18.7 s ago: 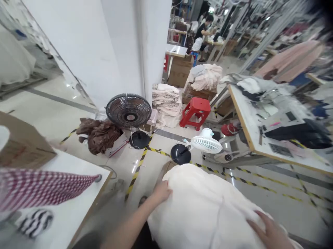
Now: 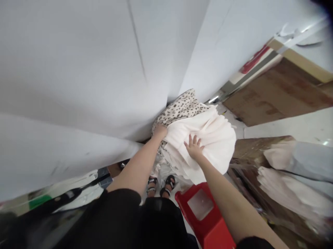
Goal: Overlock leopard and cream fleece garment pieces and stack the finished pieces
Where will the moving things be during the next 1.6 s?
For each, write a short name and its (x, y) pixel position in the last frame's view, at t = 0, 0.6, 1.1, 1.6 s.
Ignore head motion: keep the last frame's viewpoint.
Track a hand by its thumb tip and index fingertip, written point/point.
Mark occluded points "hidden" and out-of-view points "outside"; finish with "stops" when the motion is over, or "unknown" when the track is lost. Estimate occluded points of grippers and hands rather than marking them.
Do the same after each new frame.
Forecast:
stack of cream and leopard fleece pieces: (195, 137) (194, 143) (191, 144) (185, 143)
left hand: (163, 127)/(160, 126) (180, 127)/(175, 118) (179, 147)/(173, 133) (170, 145)/(164, 133)
right hand: (185, 142)/(190, 136) (198, 147)/(198, 140) (174, 165)/(182, 155) (166, 167)/(175, 153)

